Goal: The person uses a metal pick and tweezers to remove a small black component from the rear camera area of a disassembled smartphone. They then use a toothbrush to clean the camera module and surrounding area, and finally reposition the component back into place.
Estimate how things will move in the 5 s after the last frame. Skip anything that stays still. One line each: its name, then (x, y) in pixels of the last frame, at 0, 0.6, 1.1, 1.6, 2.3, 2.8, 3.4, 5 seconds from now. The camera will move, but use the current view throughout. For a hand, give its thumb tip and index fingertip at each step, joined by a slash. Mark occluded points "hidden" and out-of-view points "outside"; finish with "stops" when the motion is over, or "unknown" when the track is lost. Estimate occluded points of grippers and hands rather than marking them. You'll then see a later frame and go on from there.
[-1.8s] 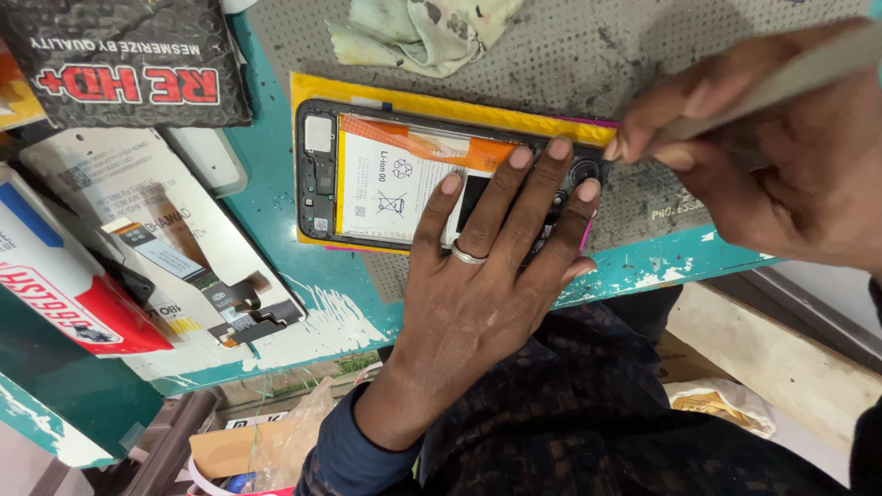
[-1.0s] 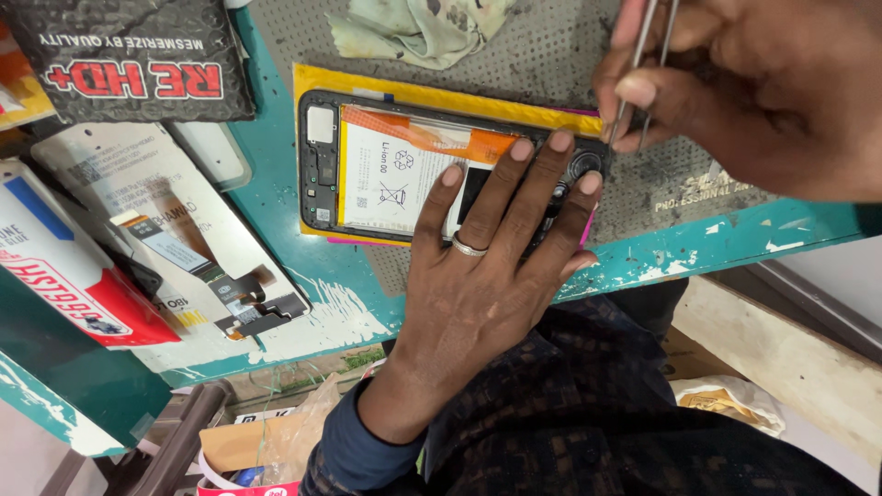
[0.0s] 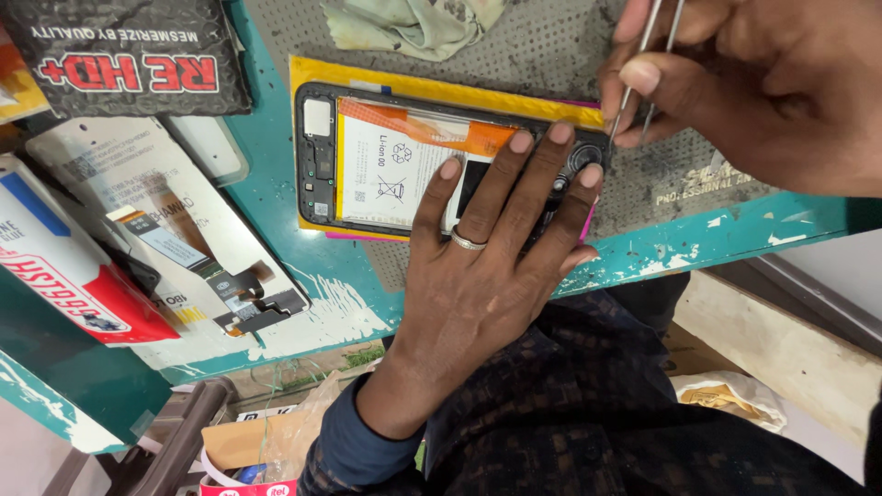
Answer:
disassembled smartphone: (451, 165) (451, 165) (451, 165) (451, 165) (451, 165) (451, 165) (451, 165) (424, 156)
metal tweezers: (650, 52) (644, 53) (770, 98) (695, 66) (740, 80) (718, 70) (692, 59) (699, 185)
yellow padded envelope: (449, 153) (449, 153) (449, 153) (449, 153) (449, 153) (449, 153) (449, 153) (423, 150)
left hand: (595, 259)/(594, 174) (587, 252)/(583, 174) (589, 255)/(586, 173) (584, 255)/(581, 176) (591, 254)/(589, 169) (587, 257)/(591, 167) (580, 252)/(581, 170) (533, 129)/(516, 101)
right hand: (646, 67)/(624, 57) (644, 68)/(621, 63) (697, 126)/(711, 89) (705, 66)/(684, 45) (645, 150)/(648, 102) (684, 155)/(665, 152) (661, 102)/(650, 79) (665, 127)/(679, 131)

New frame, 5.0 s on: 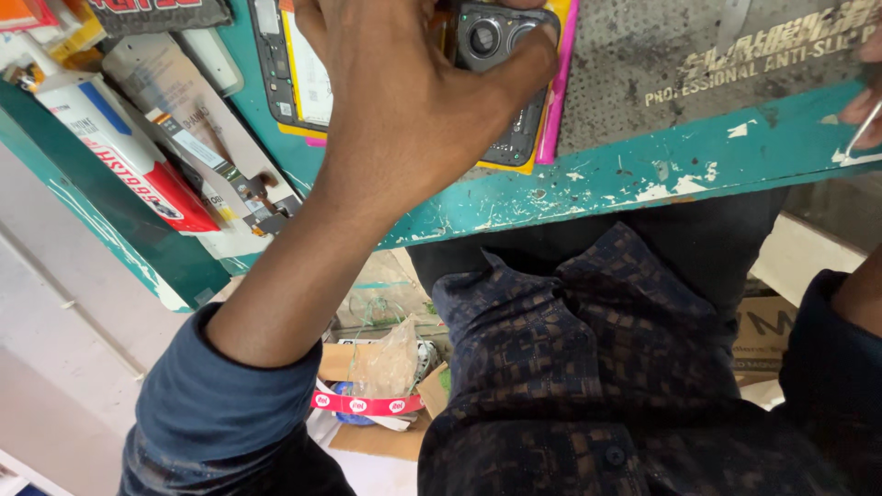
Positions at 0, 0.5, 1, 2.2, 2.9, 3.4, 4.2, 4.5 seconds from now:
disassembled smartphone: (407, 69) (409, 71) (412, 73) (441, 88) (429, 81) (422, 78) stops
metal tweezers: (865, 127) hidden hidden outside outside outside outside outside
yellow padded envelope: (408, 63) (410, 63) (413, 63) (443, 78) (429, 67) stops
right hand: (818, 47)/(843, 52) outside outside outside outside/(634, 15) outside outside (592, 40)/outside

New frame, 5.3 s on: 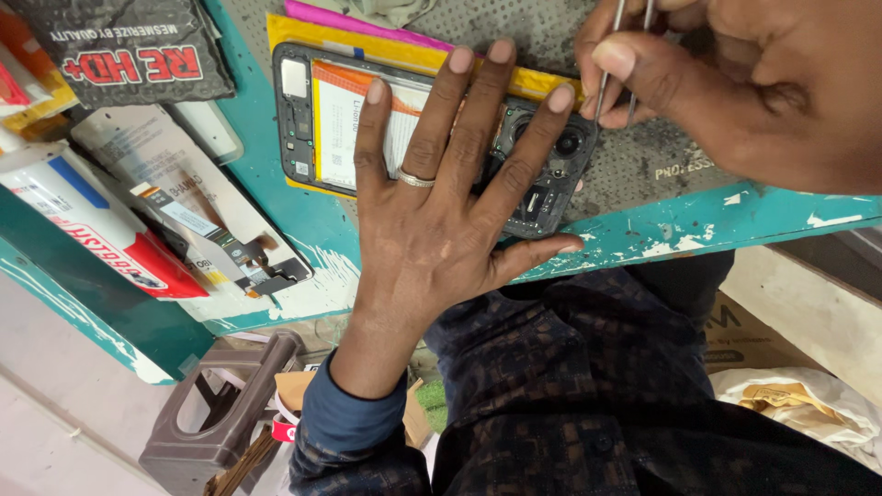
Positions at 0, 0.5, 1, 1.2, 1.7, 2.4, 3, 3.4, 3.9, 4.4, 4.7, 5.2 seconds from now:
metal tweezers: (631, 28) (584, 35) (584, 38) (591, 47) (589, 43) (732, 66) (607, 33) (602, 33) (633, 40) (771, 124) (777, 130) hidden
left hand: (588, 249)/(562, 98) (592, 247)/(556, 100) (591, 245)/(556, 101) (581, 247)/(552, 102) (590, 247)/(550, 101) (587, 248)/(560, 92) (589, 242)/(554, 96) (586, 244)/(550, 100) (590, 236)/(555, 90) (589, 233)/(555, 84) (589, 232)/(555, 85) (579, 224)/(554, 87)
right hand: (599, 42)/(588, 71) (573, 56)/(569, 63) (570, 46)/(574, 72) (589, 31)/(566, 56) (582, 45)/(573, 55) (648, 101)/(670, 36) (591, 65)/(585, 72) (591, 45)/(572, 69) (593, 103)/(610, 38) (659, 145)/(696, 116) (661, 141)/(708, 114) (865, 22)/(874, 28)

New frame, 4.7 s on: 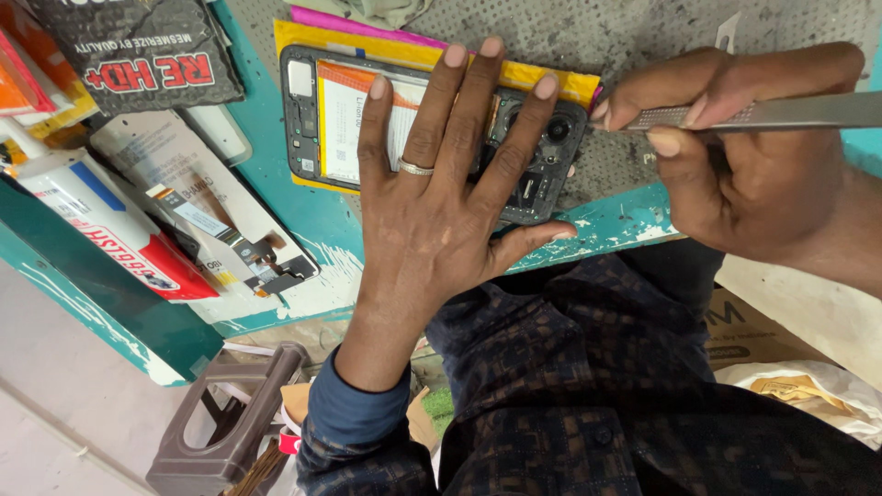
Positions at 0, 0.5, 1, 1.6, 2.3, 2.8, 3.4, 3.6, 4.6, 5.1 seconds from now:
metal tweezers: (758, 114) hidden hidden hidden (571, 39) (582, 28) (592, 15) (684, 17) (660, 17) (721, 35)
left hand: (586, 223)/(546, 84) (576, 217)/(546, 86) (555, 208)/(556, 105) (531, 234)/(509, 131) (540, 247)/(530, 144) (549, 238)/(534, 141) (567, 232)/(561, 132) (580, 234)/(569, 137) (594, 232)/(590, 125) (591, 239)/(582, 133)
right hand: (649, 131)/(692, 102) (841, 15)/(851, 20) (789, 11)/(787, 30) (605, 51)/(588, 51) (566, 75)/(561, 61) (573, 66)/(565, 51) (583, 87)/(578, 50) (650, 76)/(630, 28) (644, 44)/(631, 50) (711, 25)/(673, 51)

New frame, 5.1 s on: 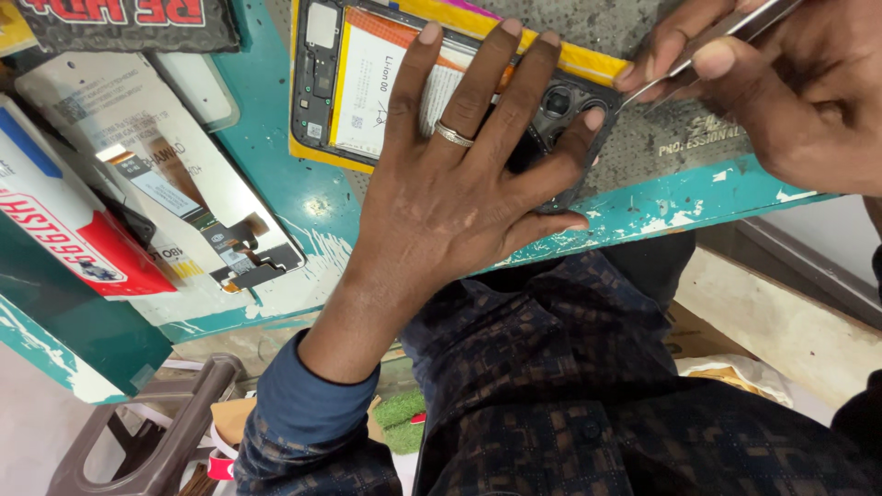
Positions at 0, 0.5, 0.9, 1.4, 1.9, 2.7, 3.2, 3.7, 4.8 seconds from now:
metal tweezers: (717, 44) (669, 40) (674, 26) (723, 45) (656, 40) (705, 50) (676, 47) (694, 51) hidden
left hand: (583, 234)/(581, 129) (582, 233)/(583, 127) (579, 234)/(574, 132) (580, 241)/(580, 136) (580, 234)/(577, 136) (575, 240)/(578, 132) (578, 237)/(573, 137) (562, 219)/(570, 109) (544, 217)/(542, 105)
right hand: (709, 33)/(669, 56) (671, 10)/(642, 54) (637, 65)/(630, 54) (684, 40)/(664, 52) (659, 34)/(635, 53) (688, 37)/(661, 53) (665, 23)/(638, 66) (665, 64)/(647, 91) (696, 63)/(690, 38)

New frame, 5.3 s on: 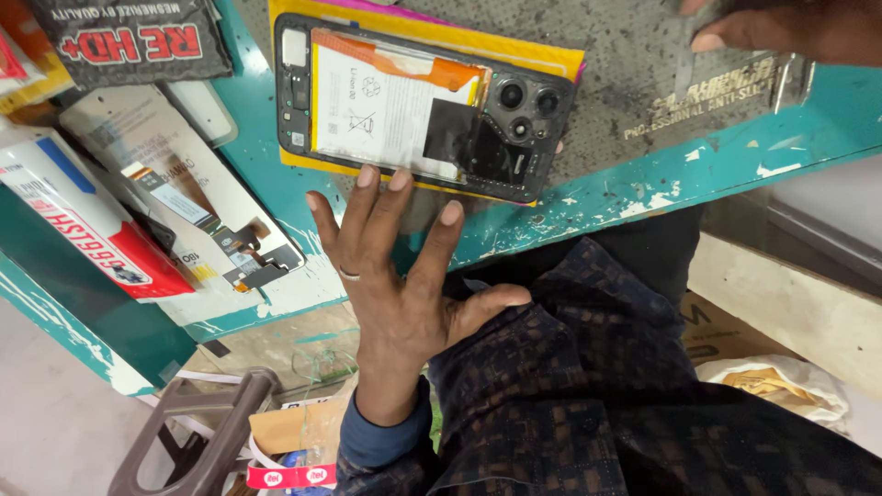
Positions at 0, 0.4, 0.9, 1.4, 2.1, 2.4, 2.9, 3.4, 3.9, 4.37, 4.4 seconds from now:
disassembled smartphone: (422, 107) (422, 107) (422, 107) (422, 107) (422, 107) (422, 107) (432, 107) (445, 105) stops
small metal scalpel blade: (685, 58) (667, 127) (650, 190) (637, 238) (688, 119) (715, 56) (716, 88) (701, 104) (703, 91) (697, 37) (695, 39)
yellow padded envelope: (423, 99) (423, 99) (423, 99) (423, 99) (423, 99) (423, 99) (435, 99) (446, 96) stops
left hand: (529, 296)/(454, 206) (521, 295)/(443, 206) (561, 275)/(512, 230) (598, 261)/(612, 238) (602, 250)/(561, 190) (575, 211)/(558, 114) (597, 209)/(580, 127) (595, 213)/(581, 119) (603, 209)/(578, 117) (594, 210)/(575, 122) (593, 210)/(574, 121)

